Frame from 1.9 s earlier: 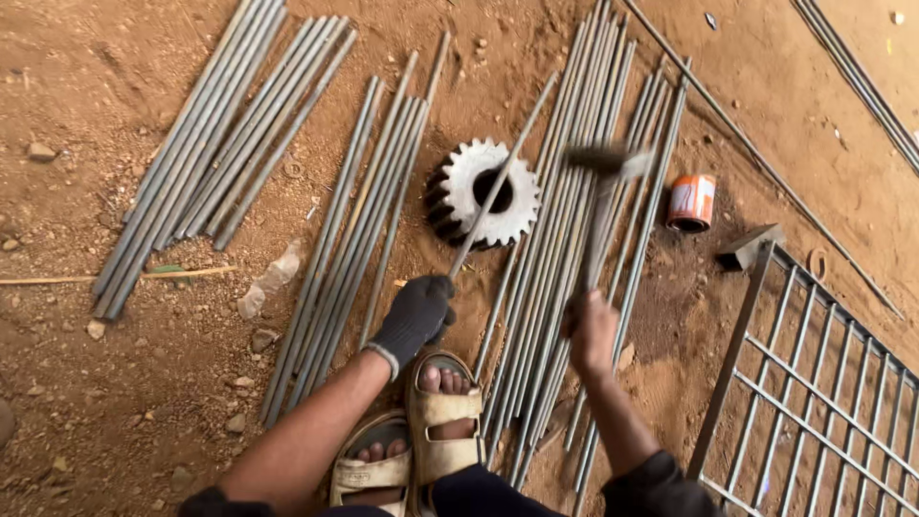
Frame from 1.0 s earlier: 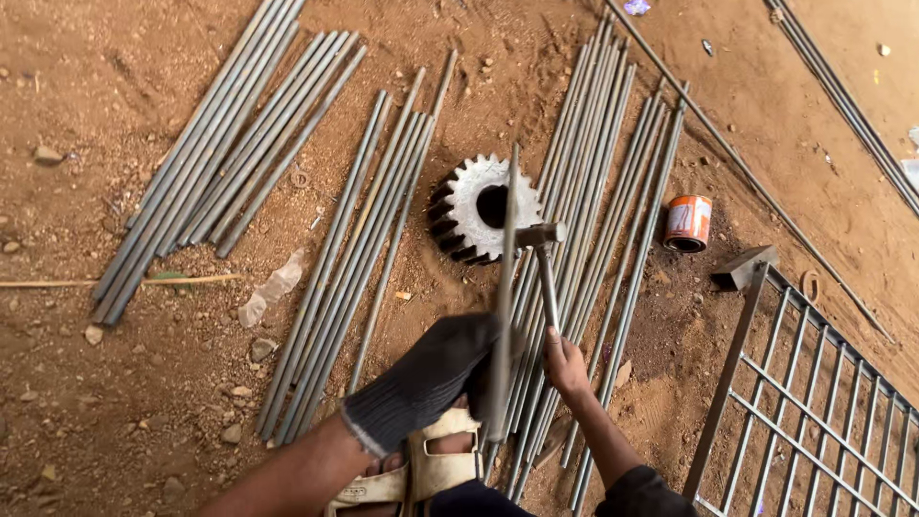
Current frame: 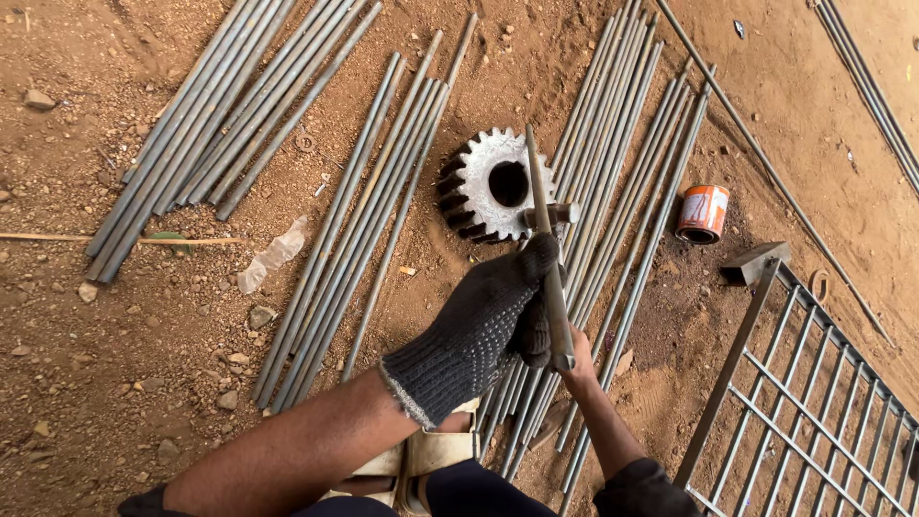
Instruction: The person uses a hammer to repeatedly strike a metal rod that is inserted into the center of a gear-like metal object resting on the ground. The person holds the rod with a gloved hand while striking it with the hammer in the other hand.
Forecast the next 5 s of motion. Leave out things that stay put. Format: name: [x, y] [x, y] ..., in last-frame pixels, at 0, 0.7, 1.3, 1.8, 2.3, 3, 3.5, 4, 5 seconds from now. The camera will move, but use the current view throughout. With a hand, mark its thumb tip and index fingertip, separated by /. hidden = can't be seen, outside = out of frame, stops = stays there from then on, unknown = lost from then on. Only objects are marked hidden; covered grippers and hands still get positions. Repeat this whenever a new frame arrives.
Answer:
hammer with metal handle: [557, 237] [564, 241] [671, 225] [597, 219] [813, 187] [765, 150] [553, 230] [534, 240] [547, 244]
gray steel rod: [546, 241] [454, 257] [443, 277] [440, 282] [433, 275] [435, 270] [431, 237] outside outside
left hand: [536, 259]/[551, 289] [366, 367]/[360, 373] [347, 385]/[339, 381] [330, 384]/[328, 390] [327, 376]/[324, 379] [322, 370]/[327, 378] [336, 346]/[339, 367] outside/[23, 312] [342, 235]/[317, 244]
right hand: [555, 326]/[549, 326] [567, 313]/[557, 330] [614, 294]/[598, 311] [588, 281]/[574, 292] [676, 230]/[654, 231] [644, 224]/[645, 216] [527, 303]/[532, 309] [497, 284]/[508, 294] [530, 320]/[533, 331]

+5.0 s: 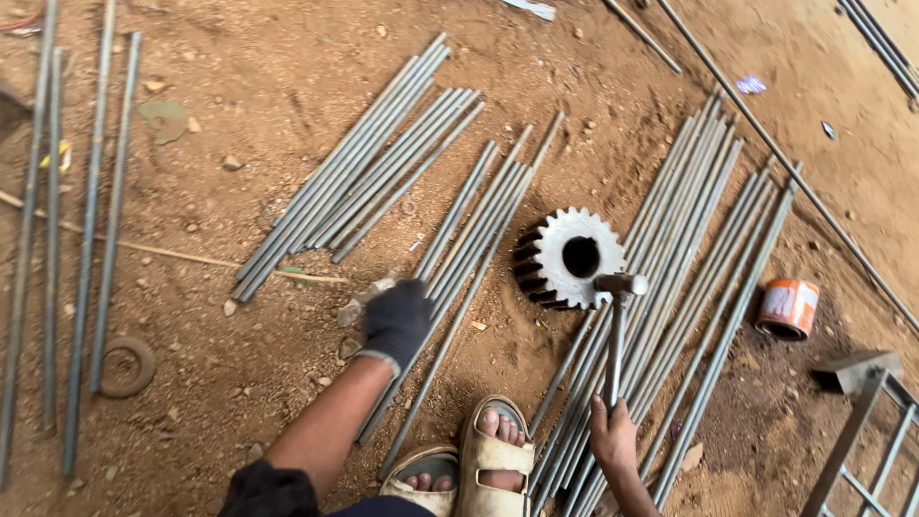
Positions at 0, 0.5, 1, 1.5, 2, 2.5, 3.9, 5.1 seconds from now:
hammer with metal handle: [617, 327] [618, 327] [619, 325] [617, 339] [617, 334] [611, 334] [730, 315] [619, 318]
gray steel rod with yellowish patch: [427, 269] [423, 281] [433, 275] [557, 270] [556, 282] [594, 276] [561, 286] [609, 310]
left hand: [432, 301]/[410, 307] [411, 312]/[388, 320] [430, 304]/[412, 314] [505, 330]/[505, 343] [532, 329]/[530, 341] [592, 300]/[607, 328] [488, 377]/[480, 387] [600, 323]/[619, 358]
right hand: [598, 402]/[601, 415] [601, 399]/[603, 411] [598, 397]/[605, 409] [603, 404]/[602, 419] [602, 404]/[601, 418] [597, 402]/[606, 409] [655, 334]/[635, 343] [608, 412]/[608, 400]

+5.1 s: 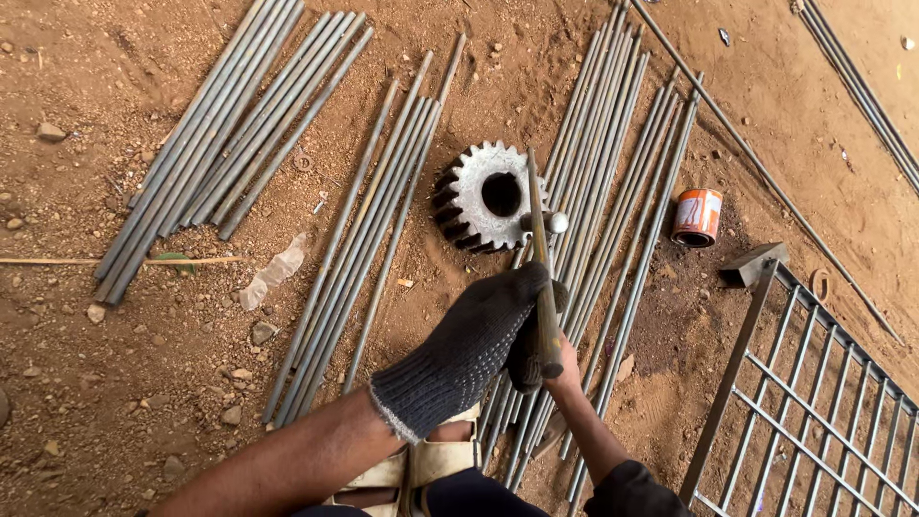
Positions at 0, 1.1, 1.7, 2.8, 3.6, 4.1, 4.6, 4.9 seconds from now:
hammer with metal handle: [550, 251] [697, 219] [652, 200] [763, 139] [557, 252] [555, 243] [553, 265] [656, 213]
gray steel rod with yellowish patch: [541, 256] [434, 288] [437, 291] [430, 295] [539, 258] [535, 237] [490, 255] [487, 238]
left hand: [533, 276]/[556, 308] [337, 414]/[327, 420] [336, 410]/[328, 411] [325, 414]/[334, 427] [534, 280]/[550, 325] [529, 261]/[557, 296] [481, 313]/[477, 343] [413, 354]/[398, 361]
right hand: [545, 345]/[544, 332] [598, 277]/[576, 288] [610, 255]/[588, 273] [678, 247]/[640, 267] [556, 318]/[547, 332] [555, 342]/[554, 331] [556, 335]/[547, 355] [621, 304]/[600, 325]

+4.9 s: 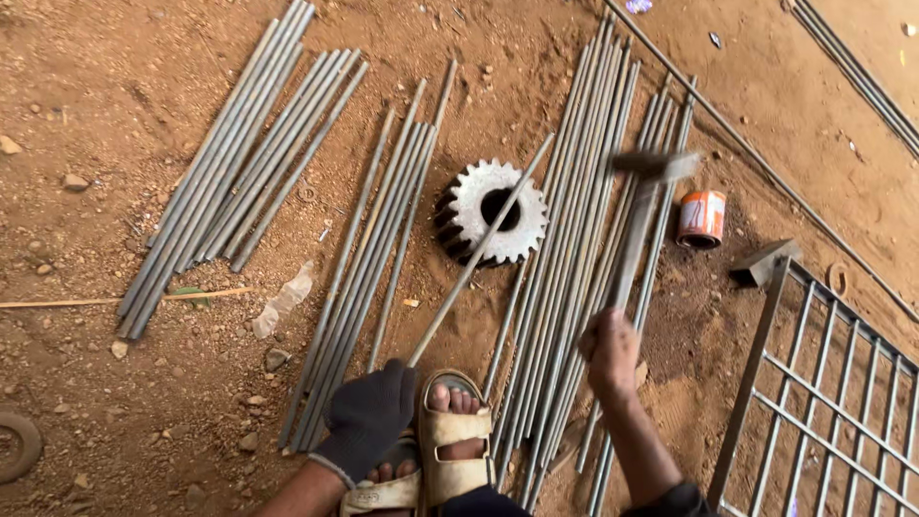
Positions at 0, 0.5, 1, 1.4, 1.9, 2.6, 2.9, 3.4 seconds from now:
hammer with metal handle: [640, 218] [544, 273] [541, 279] [539, 265] [537, 280] [557, 254] [557, 276] [557, 267]
gray steel rod with yellowish patch: [478, 254] [475, 259] [500, 293] [514, 265] [488, 257] [502, 214] [496, 254] [502, 257]
left hand: [413, 373]/[399, 380] [414, 377]/[401, 386] [478, 339]/[497, 386] [500, 302]/[526, 347] [486, 313]/[483, 337] [442, 299]/[438, 317] [463, 323]/[471, 352] [495, 287]/[519, 333]
right hand: [614, 309]/[596, 332] [547, 336]/[554, 357] [543, 346]/[548, 365] [559, 348]/[546, 347] [562, 323]/[538, 347] [564, 300]/[552, 315] [565, 318]/[557, 342] [568, 316]/[565, 348]

